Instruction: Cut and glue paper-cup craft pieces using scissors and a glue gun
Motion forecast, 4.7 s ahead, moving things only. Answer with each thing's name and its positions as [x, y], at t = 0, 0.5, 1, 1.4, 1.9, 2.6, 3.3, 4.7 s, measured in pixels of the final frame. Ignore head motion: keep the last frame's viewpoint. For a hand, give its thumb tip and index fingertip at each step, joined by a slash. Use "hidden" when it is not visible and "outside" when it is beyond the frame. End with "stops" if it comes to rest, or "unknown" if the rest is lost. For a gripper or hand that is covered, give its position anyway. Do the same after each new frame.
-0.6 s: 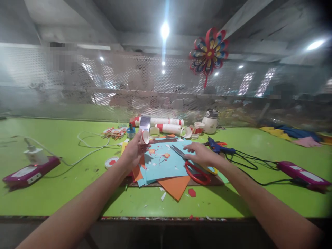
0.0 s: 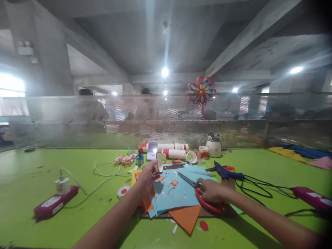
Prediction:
white and red paper cup base: [159, 166] [163, 162] [161, 166] [165, 164] [165, 165] [160, 164] [163, 164] [161, 159]
large red-handled scissors: [201, 191] [203, 165] [200, 160] [200, 165] [196, 164] [184, 158] [183, 159] [184, 165]
left hand: [159, 160]/[161, 163] [161, 158]/[164, 154] [159, 162]/[162, 160] [163, 160]/[165, 157] [161, 162]/[165, 158] [156, 157]/[163, 156] [167, 168]/[164, 157] [162, 163]/[162, 153]
right hand: [200, 192]/[198, 186] [197, 175]/[190, 170] [191, 172]/[190, 175] [188, 177]/[187, 179] [186, 184]/[186, 185] [188, 178]/[186, 183] [187, 178]/[186, 184] [187, 192]/[184, 189]

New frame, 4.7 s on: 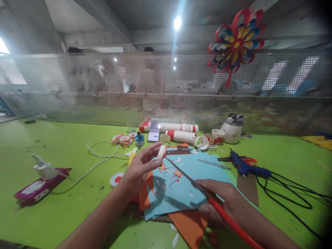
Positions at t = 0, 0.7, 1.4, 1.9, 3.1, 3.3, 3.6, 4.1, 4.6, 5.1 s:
left hand: [163, 162]/[164, 144] [160, 157]/[162, 144] [163, 160]/[165, 148] [161, 161]/[165, 149] [162, 162]/[166, 151] [163, 162]/[167, 151] [162, 160]/[166, 149] [156, 161]/[163, 149] [159, 163]/[166, 151] [158, 165]/[165, 151]
right hand: [197, 206]/[192, 194] [200, 207]/[194, 191] [198, 211]/[199, 211] [198, 212]/[198, 211] [197, 214]/[199, 213] [199, 214]/[200, 213] [198, 209]/[199, 207] [218, 208]/[200, 207] [215, 203]/[198, 201] [214, 204]/[196, 200]

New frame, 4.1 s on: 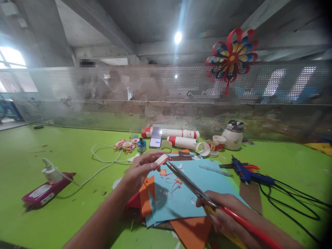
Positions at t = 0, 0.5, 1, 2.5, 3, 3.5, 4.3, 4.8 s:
white and red paper cup base: [162, 160] [164, 162] [164, 162] [164, 163] stops
large red-handled scissors: [214, 205] [214, 206] [214, 207] [204, 205] [203, 206] [204, 207] [206, 206] [206, 204]
left hand: [159, 165]/[165, 154] [161, 168]/[167, 157] [160, 170]/[166, 156] [167, 171]/[166, 153] stops
right hand: [217, 212]/[201, 213] [214, 208]/[199, 207] [214, 208]/[198, 206] [194, 217]/[192, 205] [193, 217]/[192, 210] [194, 218]/[190, 200] [199, 216]/[194, 200] [198, 214]/[191, 199]

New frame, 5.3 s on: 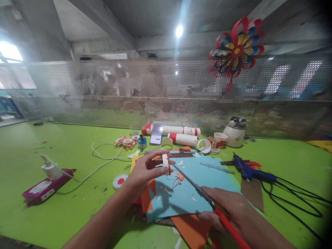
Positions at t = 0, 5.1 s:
left hand: [170, 171]/[170, 154] [162, 154]/[165, 163]

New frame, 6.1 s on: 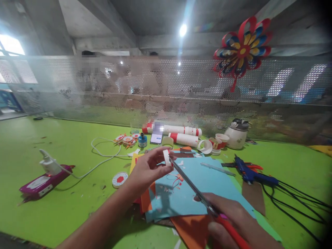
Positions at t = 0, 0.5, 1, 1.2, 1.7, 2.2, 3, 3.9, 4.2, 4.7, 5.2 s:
white and red paper cup base: [168, 158] [165, 158] [164, 158] [164, 158] [167, 160] [167, 160] [167, 159] [169, 161] [164, 157] [182, 178] [192, 192]
large red-handled scissors: [210, 207] [206, 201] [204, 204] [205, 204] [206, 204] [207, 204] [207, 203] [213, 207] [222, 199] [228, 196] [224, 196]
left hand: [173, 168]/[171, 150] [169, 165]/[167, 147] [167, 166]/[164, 146] [168, 167]/[166, 146] [169, 169]/[167, 148] [171, 169]/[167, 148] [169, 168]/[167, 146] [173, 170]/[172, 151] [171, 166]/[167, 148] [186, 190]/[184, 170] [197, 205]/[197, 186]
right hand: [203, 223]/[195, 203] [202, 210]/[200, 189] [197, 211]/[198, 191] [199, 210]/[199, 188] [201, 214]/[201, 188] [202, 215]/[201, 190] [211, 209]/[198, 190] [207, 211]/[201, 219] [213, 200]/[207, 199] [211, 191]/[204, 176] [208, 199]/[202, 180]

